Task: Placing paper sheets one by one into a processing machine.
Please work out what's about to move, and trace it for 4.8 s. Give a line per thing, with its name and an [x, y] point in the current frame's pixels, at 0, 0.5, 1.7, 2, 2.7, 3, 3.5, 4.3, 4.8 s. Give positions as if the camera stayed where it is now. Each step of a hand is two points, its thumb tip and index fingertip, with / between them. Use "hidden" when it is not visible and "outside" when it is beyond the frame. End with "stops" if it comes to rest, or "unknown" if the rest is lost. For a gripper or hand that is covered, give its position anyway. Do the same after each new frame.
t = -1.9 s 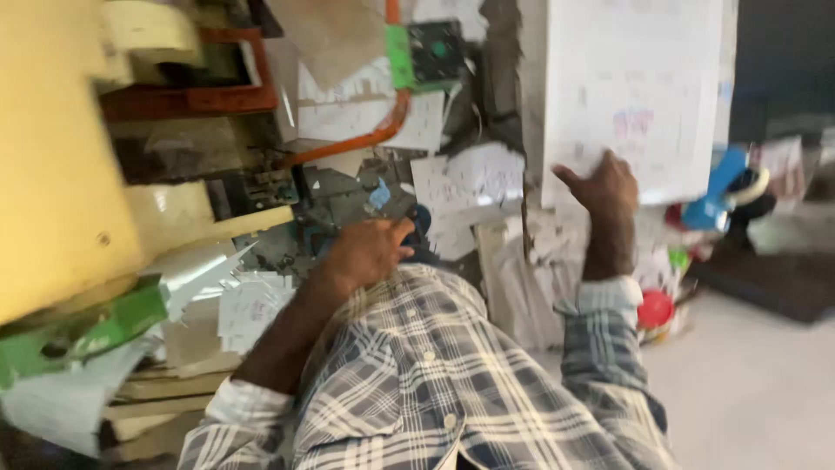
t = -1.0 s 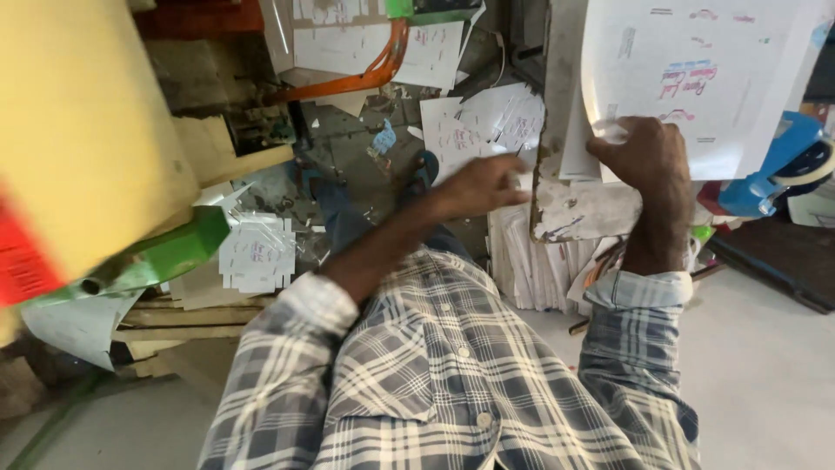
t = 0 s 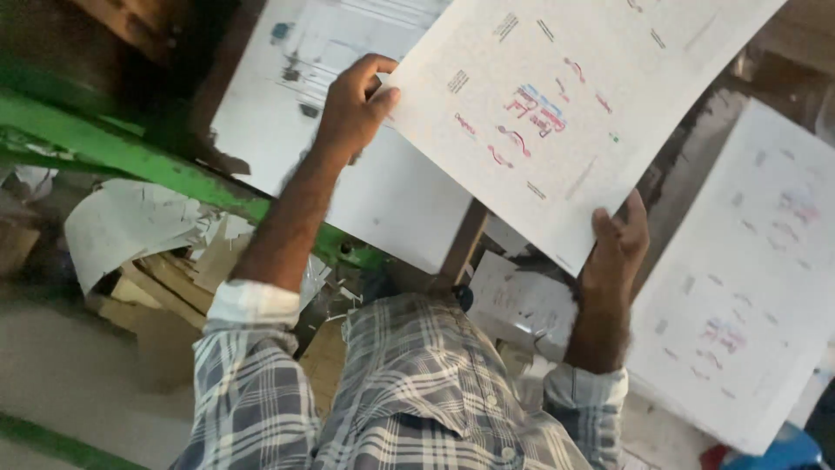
printed white paper sheet: [581, 72] [399, 12] hidden hidden hidden [393, 28] hidden hidden hidden
printed white paper sheet: [750, 274] [750, 274] [719, 303] [716, 302] [728, 285] [624, 187] outside [352, 11] [352, 11]
left hand: [398, 89]/[397, 67] [291, 75]/[281, 75] [472, 288]/[474, 272] [490, 303]/[493, 285] [614, 299]/[615, 278] [471, 182]/[470, 166] [287, 60]/[275, 46] [287, 75]/[260, 59] [447, 265]/[456, 240]
right hand: [599, 210]/[622, 177] [447, 103]/[467, 73] [598, 326]/[630, 340] [601, 327]/[632, 334] [735, 413]/[750, 410] [626, 319]/[637, 298] [474, 75]/[480, 51] [358, 12]/outside [582, 290]/[650, 297]

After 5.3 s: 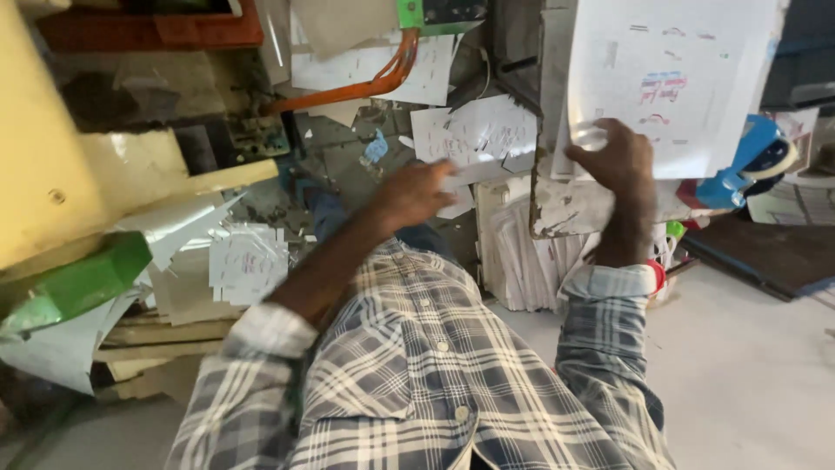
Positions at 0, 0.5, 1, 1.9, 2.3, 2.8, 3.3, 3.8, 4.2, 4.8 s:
printed white paper sheet: [672, 65] [694, 49] outside outside outside hidden hidden hidden hidden hidden
printed white paper sheet: hidden hidden [675, 22] [675, 22] [675, 22] [618, 77] [616, 81] [618, 86] [602, 65] outside
left hand: [459, 203]/[455, 179] [582, 154]/[579, 130] [261, 136]/[245, 74] [13, 113]/[11, 115] [257, 209]/[251, 209] [441, 193]/[431, 176] [511, 172]/[477, 126] [511, 158]/[496, 140] [466, 159]/[466, 130] [74, 67]/[33, 18]
right hand: [570, 151]/[601, 125] [707, 164]/[728, 161] [603, 134]/[605, 81] outside [288, 22]/[311, 10] [502, 151]/[569, 107] [512, 152]/[561, 115] [510, 146]/[545, 130] [646, 199]/[633, 192] [403, 57]/[407, 47]

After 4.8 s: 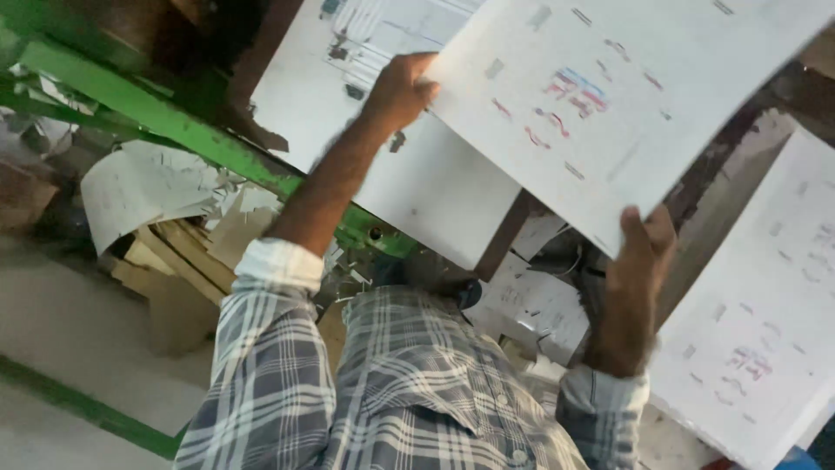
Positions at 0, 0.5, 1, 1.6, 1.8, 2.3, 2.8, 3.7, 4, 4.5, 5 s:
printed white paper sheet: [620, 65] outside [378, 16] hidden hidden hidden hidden hidden hidden hidden hidden
printed white paper sheet: [770, 300] [770, 300] [770, 300] [770, 300] [761, 340] [777, 341] [816, 346] outside outside outside outside
left hand: [436, 89]/[445, 60] [332, 57]/[330, 56] [433, 174]/[428, 162] [524, 303]/[527, 285] [527, 306]/[530, 289] [602, 355]/[603, 339] [648, 339]/[654, 323] [330, 34]/[329, 33] [323, 49]/[324, 49] [473, 194]/[462, 176] [516, 298]/[525, 280]
right hand: [626, 210]/[626, 208] [479, 110]/[508, 72] [448, 101]/[442, 67] [627, 342]/[673, 359] [636, 344]/[674, 362] [661, 353]/[676, 353] [792, 443]/[825, 453] [496, 68]/[504, 49] [483, 80]/[500, 42] [462, 57]/[476, 60] [615, 335]/[667, 352]

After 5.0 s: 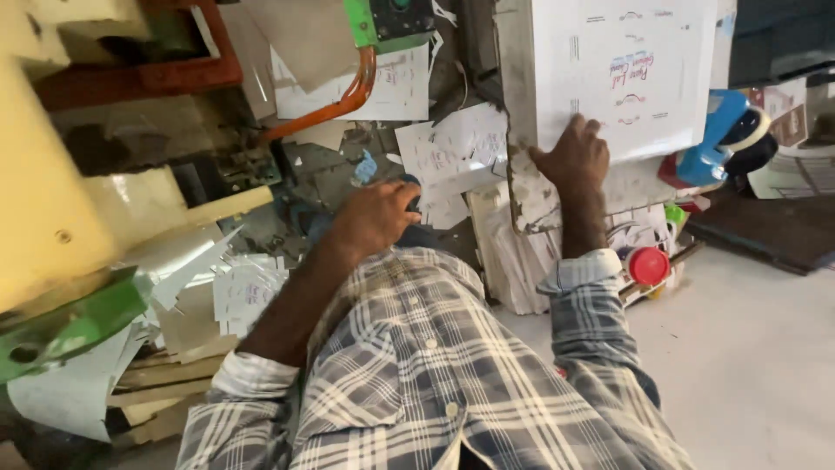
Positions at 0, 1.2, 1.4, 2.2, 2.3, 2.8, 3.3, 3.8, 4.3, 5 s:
printed white paper sheet: [626, 52] [702, 17] [599, 37] outside outside outside hidden hidden hidden hidden
printed white paper sheet: hidden hidden outside outside outside outside outside [616, 39] [638, 54] outside
left hand: [420, 218]/[415, 194] [566, 127]/[563, 77] [394, 161]/[394, 107] outside outside [38, 220]/[30, 204] [410, 218]/[407, 201] [439, 194]/[434, 177] [562, 146]/[559, 138] outside
right hand: [531, 153]/[581, 128] [802, 216]/[769, 207] [651, 180]/[609, 158] outside outside [82, 13]/outside [526, 125]/[570, 107] [539, 134]/[566, 113] [561, 131]/[582, 98] [340, 20]/outside

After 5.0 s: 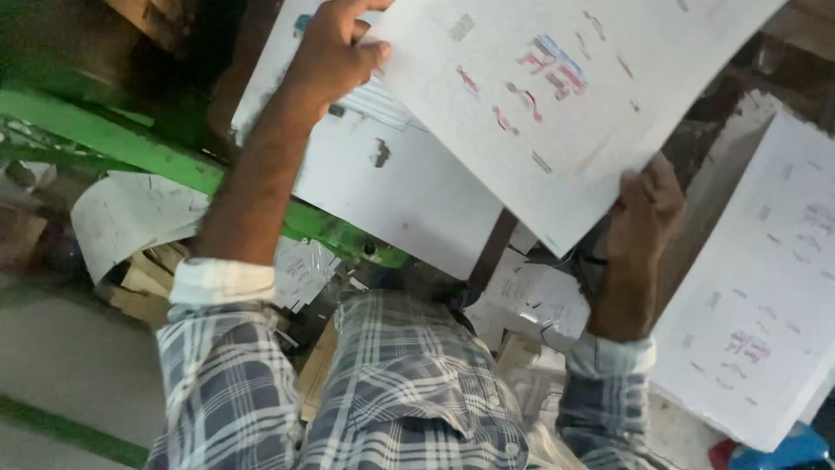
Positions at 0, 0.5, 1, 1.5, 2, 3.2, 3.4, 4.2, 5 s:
printed white paper sheet: [574, 52] [412, 4] outside hidden hidden hidden hidden hidden hidden
printed white paper sheet: [770, 281] [770, 281] [770, 281] [770, 281] [766, 306] [798, 250] [695, 134] outside hidden
left hand: [388, 55]/[388, 13] [310, 76]/[305, 71] [374, 119]/[359, 104] [581, 342]/[596, 316] [545, 289]/[560, 262] [655, 233]/[663, 216] [522, 118]/[528, 110] [299, 55]/[288, 49] [533, 282]/[533, 263]
right hand: [623, 179]/[624, 155] [488, 77]/[491, 58] [487, 102]/[504, 103] [761, 384]/[796, 410] [660, 319]/[711, 342] [785, 428]/[735, 381] [723, 284]/[702, 247] [459, 83]/[484, 34] [634, 311]/[680, 333]

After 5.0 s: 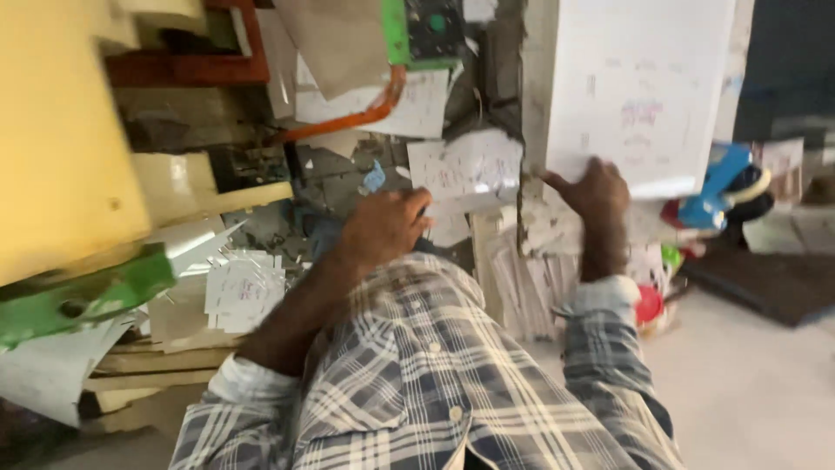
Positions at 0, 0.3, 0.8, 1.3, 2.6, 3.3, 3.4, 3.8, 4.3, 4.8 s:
printed white paper sheet: [639, 78] [638, 91] [627, 105] [568, 82] outside hidden hidden hidden hidden hidden
printed white paper sheet: hidden hidden hidden [647, 63] [647, 63] [630, 94] [631, 91] [626, 95] [580, 32] outside
left hand: [435, 223]/[425, 204] [436, 220]/[426, 199] [567, 188]/[554, 186] [417, 143]/[416, 126] [201, 171]/[201, 173] [439, 215]/[430, 203] [435, 214]/[426, 202] [567, 184]/[557, 176] [453, 85]/[456, 51] outside
right hand: [548, 171]/[596, 164] [548, 178]/[588, 173] [564, 174]/[584, 164] [613, 196]/[574, 174] [236, 26]/outside [532, 175]/[579, 164] [538, 175]/[579, 161] [548, 169]/[580, 152] [689, 188]/[693, 161] outside

